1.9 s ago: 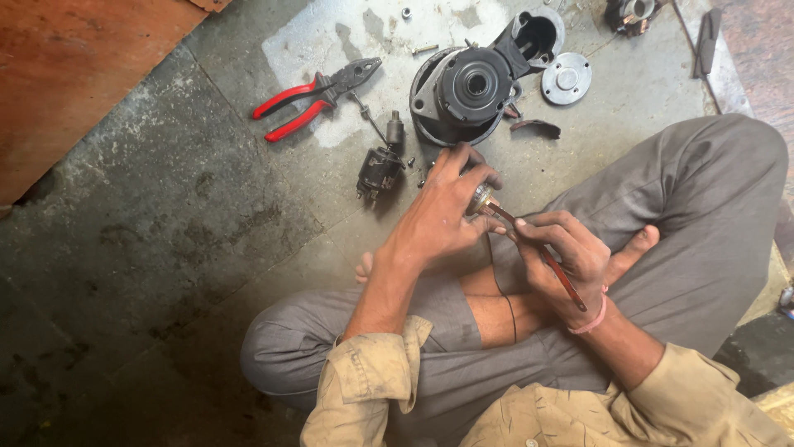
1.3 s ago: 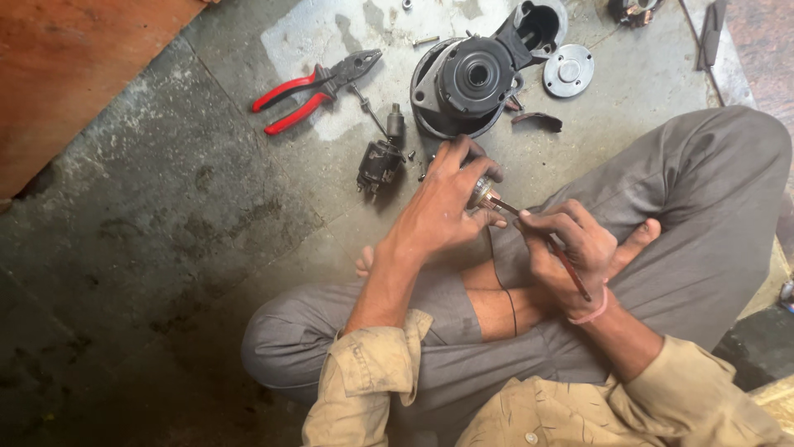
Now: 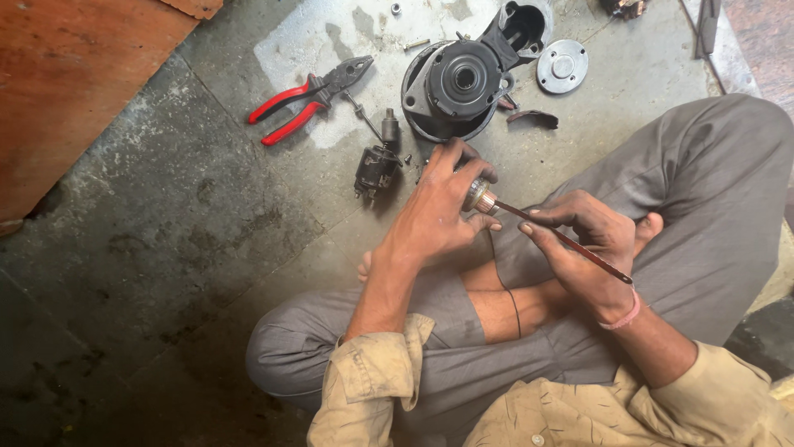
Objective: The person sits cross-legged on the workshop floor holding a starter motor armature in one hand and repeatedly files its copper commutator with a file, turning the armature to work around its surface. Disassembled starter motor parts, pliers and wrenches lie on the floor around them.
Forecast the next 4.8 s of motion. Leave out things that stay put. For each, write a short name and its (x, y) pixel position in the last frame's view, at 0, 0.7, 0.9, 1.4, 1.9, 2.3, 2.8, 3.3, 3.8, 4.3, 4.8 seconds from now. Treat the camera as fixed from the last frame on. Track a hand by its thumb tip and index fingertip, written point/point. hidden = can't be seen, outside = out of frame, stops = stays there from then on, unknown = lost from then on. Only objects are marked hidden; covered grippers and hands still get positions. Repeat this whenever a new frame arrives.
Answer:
thin red blade file: (563, 240) (549, 245) (548, 246) (564, 238) (562, 242) (547, 243) (553, 246) (548, 239) (546, 241) (551, 238) (554, 245)

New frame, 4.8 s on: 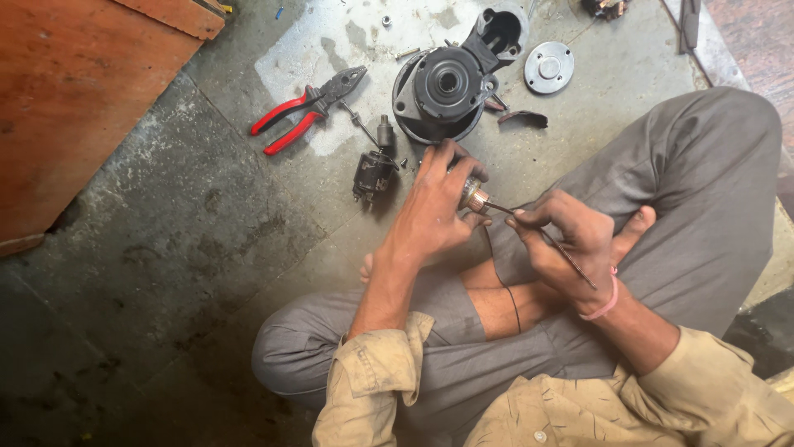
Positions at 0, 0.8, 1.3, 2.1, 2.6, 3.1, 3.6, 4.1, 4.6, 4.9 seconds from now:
thin red blade file: (546, 240) (537, 229) (542, 228) (536, 243) (564, 226) (566, 236) (557, 234) (535, 235) stops
left hand: (483, 221)/(483, 177) (482, 221)/(482, 176) (484, 222)/(482, 176) (478, 219)/(481, 172) (471, 220)/(484, 168) stops

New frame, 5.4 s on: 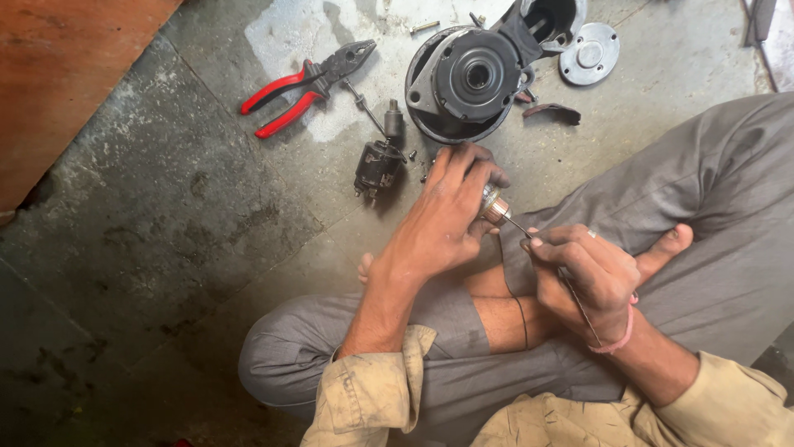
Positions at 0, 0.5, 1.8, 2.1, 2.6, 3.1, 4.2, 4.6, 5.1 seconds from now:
thin red blade file: (558, 272) (556, 253) (562, 274) (581, 264) (573, 262) (556, 271) (546, 262) (549, 248) (548, 259)
right hand: (538, 241)/(543, 248) (524, 231)/(537, 235) (531, 245)/(541, 246) (542, 236)/(554, 243) (534, 241)/(551, 238) (528, 238)/(534, 244) (517, 227)/(532, 237) (513, 223)/(533, 228) (518, 230)/(535, 235)

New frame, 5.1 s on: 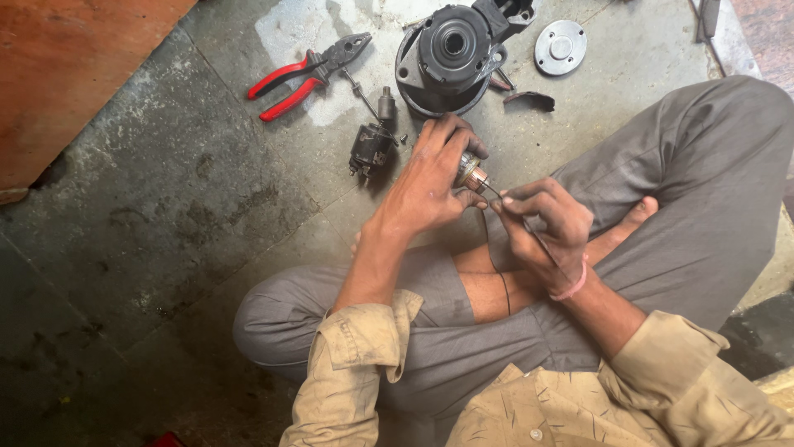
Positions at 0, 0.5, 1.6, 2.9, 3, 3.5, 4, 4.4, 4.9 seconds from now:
thin red blade file: (525, 225) (528, 222) (532, 225) (534, 225) (533, 224) (527, 224) (566, 213) (568, 218) (558, 222)
left hand: (478, 204)/(480, 154) (479, 203)/(481, 151) (479, 204)/(479, 153) (482, 203)/(478, 153) (484, 205)/(479, 153) (480, 195)/(481, 148) (457, 196)/(473, 135) (448, 197)/(472, 142) (449, 198)/(472, 139)
right hand: (498, 199)/(513, 202) (499, 197)/(514, 200) (502, 196)/(519, 203) (504, 199)/(520, 205) (501, 197)/(519, 202) (497, 197)/(513, 202) (525, 202)/(546, 202) (522, 209)/(545, 209) (519, 205)/(533, 200)

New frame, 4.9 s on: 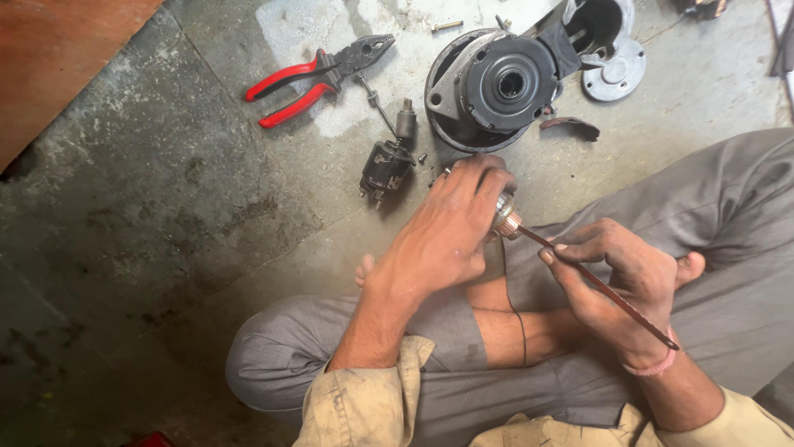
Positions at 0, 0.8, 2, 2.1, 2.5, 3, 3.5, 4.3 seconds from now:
starter motor armature with copper commutator: (501, 211) (500, 210) (471, 191) (468, 190) (477, 198) (496, 212) stops
thin red blade file: (598, 284) (595, 270) (559, 251) (559, 246) (584, 268) (592, 265) (592, 265) (572, 281)
left hand: (474, 239)/(508, 180) (511, 254)/(509, 182) (489, 222)/(493, 158) (486, 216)/(489, 164) (477, 225)/(487, 169) (511, 250)/(524, 197) stops
right hand: (552, 255)/(571, 255) (549, 246)/(571, 250) (525, 230)/(541, 234) (527, 227)/(545, 227) (552, 242)/(544, 240) (545, 247)/(559, 245) (545, 249)/(560, 245) (532, 240)/(553, 252)

